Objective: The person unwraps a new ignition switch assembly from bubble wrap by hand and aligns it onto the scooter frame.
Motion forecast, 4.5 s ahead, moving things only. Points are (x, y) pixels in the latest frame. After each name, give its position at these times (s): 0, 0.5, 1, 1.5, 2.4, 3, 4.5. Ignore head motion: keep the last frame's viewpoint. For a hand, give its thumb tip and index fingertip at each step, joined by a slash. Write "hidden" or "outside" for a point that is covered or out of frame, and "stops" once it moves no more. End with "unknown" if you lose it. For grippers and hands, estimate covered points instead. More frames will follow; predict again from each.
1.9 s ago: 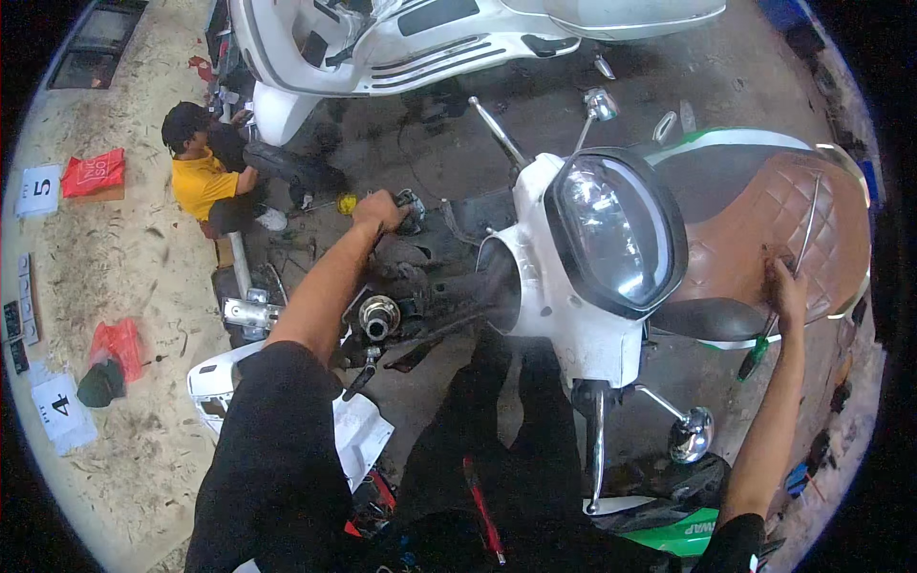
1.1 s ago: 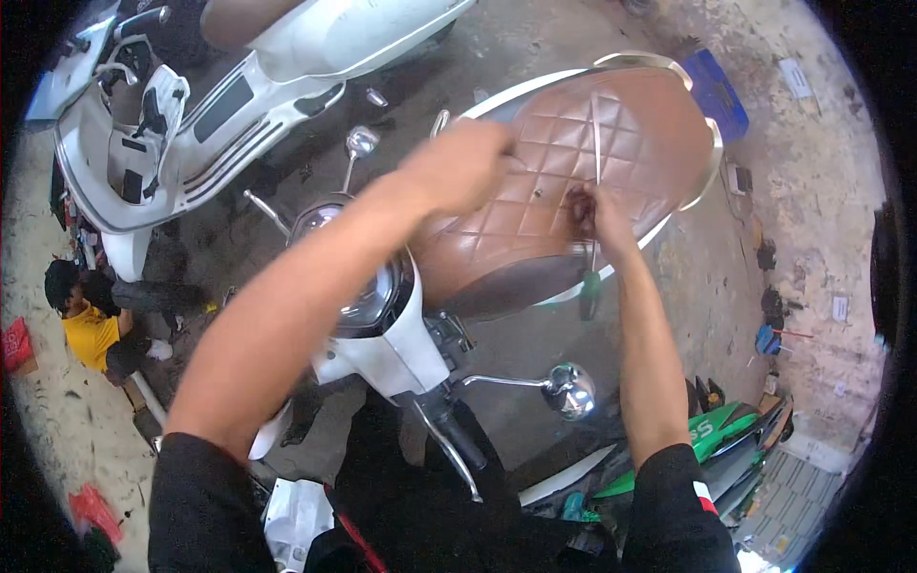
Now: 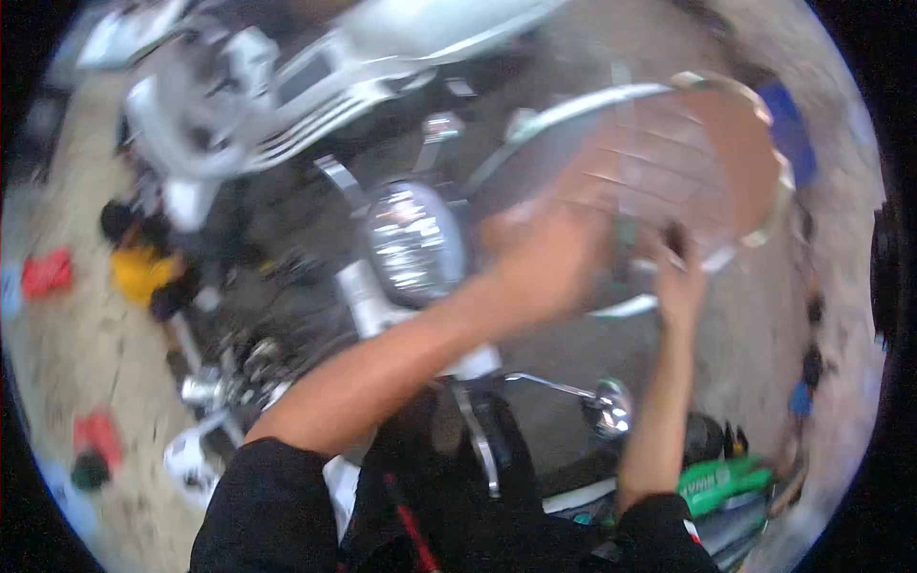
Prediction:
old worn ignition switch: (481, 205) (481, 205) (481, 205) (453, 211) (476, 231) (477, 229) (481, 214)
left hand: (589, 277)/(602, 235) (417, 286)/(405, 270) (481, 171)/(446, 158) (464, 194)/(444, 194) (469, 169)/(481, 191) (456, 164)/(461, 173) (508, 214)/(511, 199)
right hand: (656, 234)/(670, 223) (772, 429)/(779, 408) (625, 448)/(635, 435) (556, 495)/(561, 489) (601, 445)/(608, 433) (528, 448)/(534, 427) (529, 240)/(517, 272)

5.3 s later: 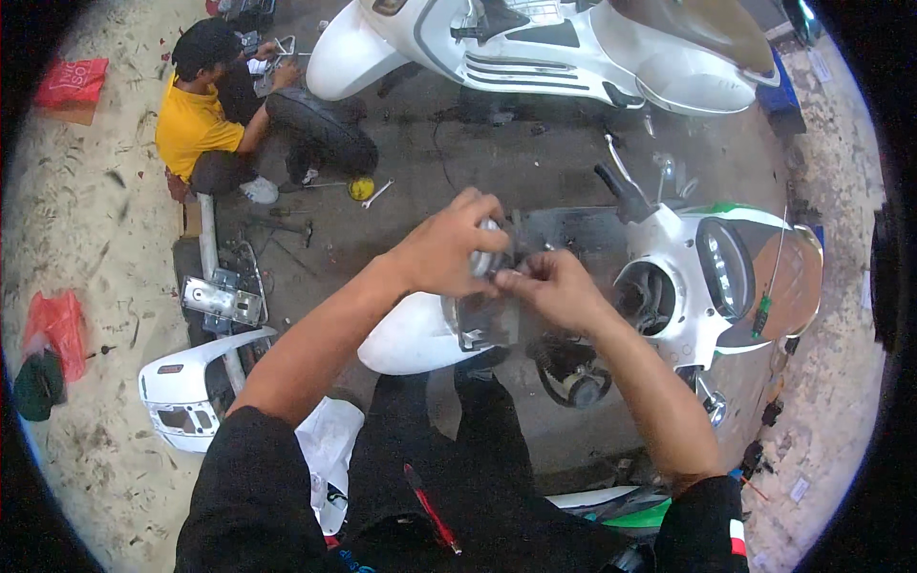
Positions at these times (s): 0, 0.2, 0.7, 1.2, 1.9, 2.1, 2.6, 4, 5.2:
old worn ignition switch: (490, 255) (491, 253) (481, 223) (474, 208) (476, 215) (472, 218) (470, 195) (376, 266) hidden
left hand: (495, 294)/(499, 245) (492, 282)/(495, 250) (485, 257)/(489, 205) (466, 230)/(474, 185) (477, 242)/(494, 192) (472, 245)/(500, 191) (469, 217)/(484, 176) (354, 260)/(357, 260) (459, 191)/(462, 194)
right hand: (505, 269)/(518, 290) (506, 279)/(515, 290) (517, 246)/(523, 230) (508, 228)/(511, 216) (508, 235)/(509, 222) (513, 238)/(521, 217) (542, 213)/(548, 193) (595, 210)/(597, 215) (616, 220)/(616, 227)

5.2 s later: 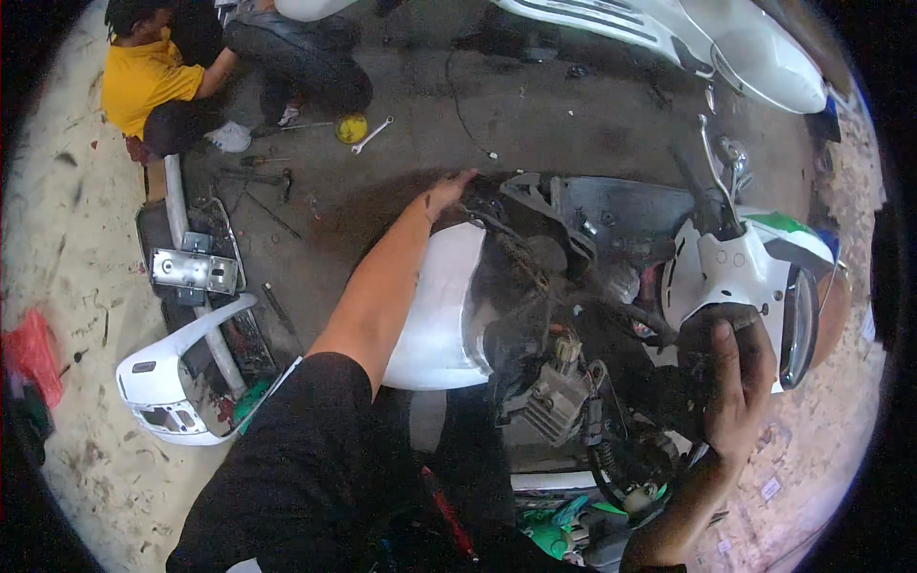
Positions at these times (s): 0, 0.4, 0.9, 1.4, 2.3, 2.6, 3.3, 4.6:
new silver ignition switch assembly: hidden hidden hidden hidden hidden hidden (559, 412) (573, 429)
bubble wrap pouch: hidden hidden hidden hidden hidden hidden (561, 410) (571, 427)
left hand: (470, 170)/(470, 172) (414, 172)/(402, 163) (671, 298)/(653, 246) (620, 320)/(574, 209) (340, 347)/(337, 310) (381, 393)/(375, 373) (567, 383)/(567, 383) (585, 416)/(581, 403)
right hand: (724, 320)/(715, 321) (696, 310)/(696, 306) (676, 334)/(700, 292) (587, 385)/(593, 374) (602, 275)/(618, 262) (612, 302)/(622, 298) (577, 422)/(587, 404) (560, 435)/(583, 429)

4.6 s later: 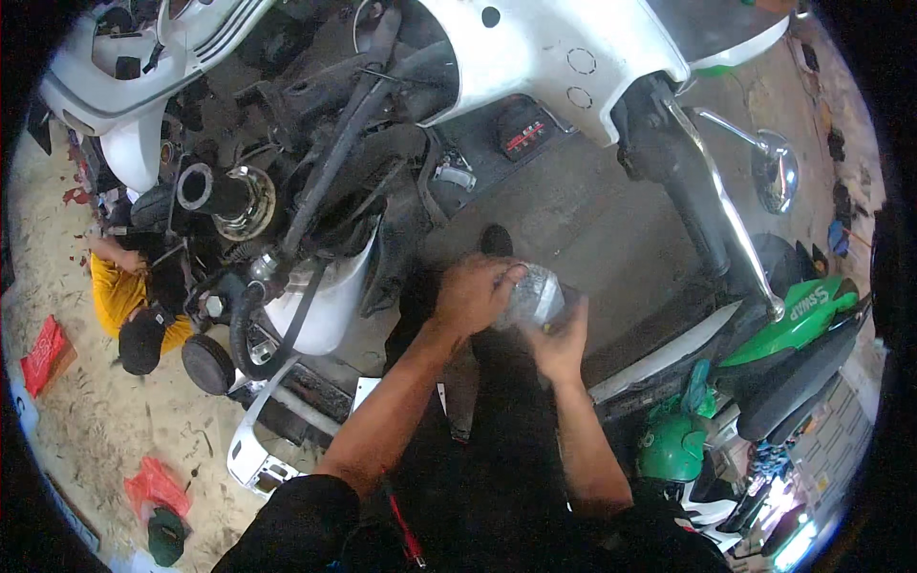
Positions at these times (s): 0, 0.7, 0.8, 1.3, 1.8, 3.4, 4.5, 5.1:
new silver ignition switch assembly: (532, 297) (543, 298) (544, 302) (604, 325) (586, 309) (469, 429) (195, 486) (182, 486)
bubble wrap pouch: (527, 295) (510, 288) (502, 292) (484, 275) (488, 218) hidden hidden hidden
left hand: (523, 273)/(516, 260) (460, 254)/(492, 261) (463, 249)/(475, 254) (486, 285)/(483, 248) (447, 195)/(476, 195) (374, 376)/(404, 319) (171, 495)/(134, 405) (224, 559)/(128, 459)
right hand: (525, 313)/(559, 289) (540, 310)/(570, 280) (544, 310)/(566, 296) (632, 322)/(613, 301) (615, 308)/(587, 289) (557, 466)/(521, 359) (188, 535)/(205, 444) (217, 528)/(215, 445)

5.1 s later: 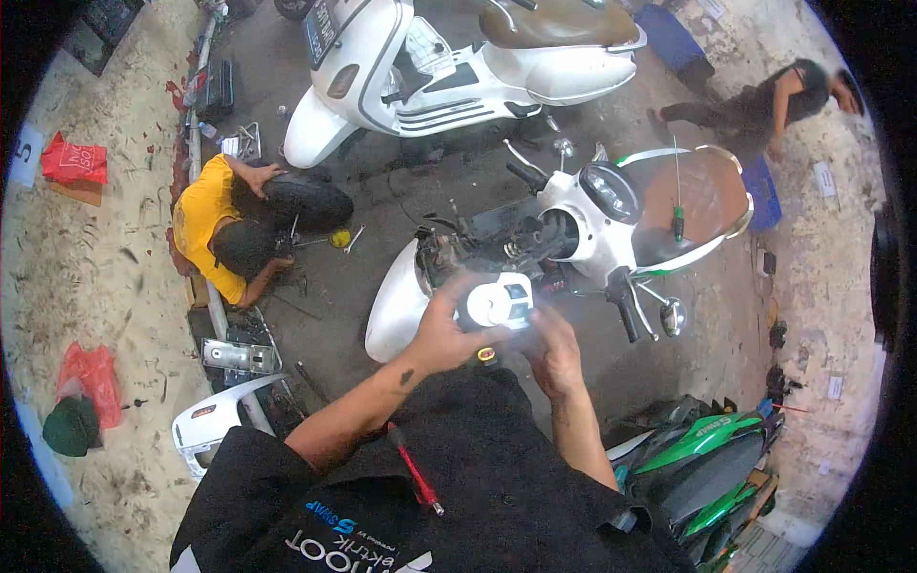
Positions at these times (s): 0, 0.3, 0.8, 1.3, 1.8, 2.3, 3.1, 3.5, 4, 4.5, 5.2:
new silver ignition switch assembly: (497, 304) (478, 334) (464, 332) (467, 338) (468, 322) (483, 327) (450, 328) (419, 310) stops
left hand: (510, 335)/(495, 277) (489, 347)/(469, 315) (474, 322)/(454, 304) (463, 316)/(462, 312) (446, 300)/(469, 293) (463, 328)/(478, 297) (433, 302)/(444, 301) (397, 284)/(412, 290) (388, 280)/(410, 285) (390, 296)/(406, 293) (391, 294)/(409, 296)
right hand: (532, 311)/(518, 297) (499, 353)/(504, 330) (513, 341)/(509, 348) (511, 340)/(499, 335) (516, 345)/(509, 336) (515, 345)/(515, 334) (512, 364)/(500, 363) (492, 360)/(486, 367) (487, 367)/(485, 362) (491, 364)/(489, 363) (494, 353)/(490, 352)

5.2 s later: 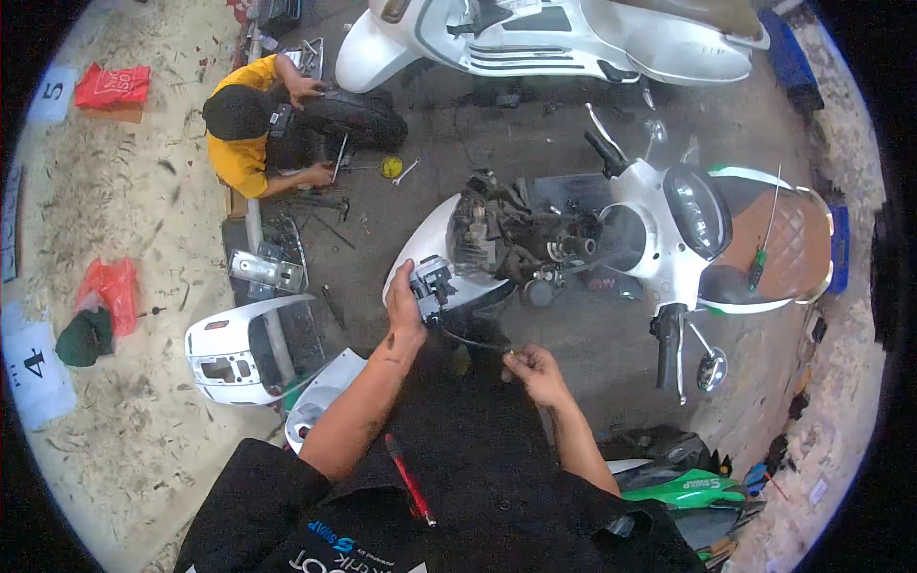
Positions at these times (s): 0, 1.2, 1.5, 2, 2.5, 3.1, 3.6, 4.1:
new silver ignition switch assembly: (433, 286) (358, 195) (342, 182) (346, 188) (393, 186) (441, 213) (444, 195) (476, 162)
left hand: (409, 260)/(430, 263) (345, 176)/(358, 181) (324, 171)/(340, 170) (328, 178)/(345, 180) (390, 163)/(400, 172) (447, 199)/(457, 208) (454, 159)/(461, 185) (470, 126)/(491, 143)
right hand: (505, 353)/(503, 349) (409, 280)/(412, 285) (411, 268)/(416, 274) (395, 358)/(401, 344) (400, 285)/(412, 276) (557, 215)/(563, 198) (507, 184)/(508, 177) (518, 169)/(519, 161)

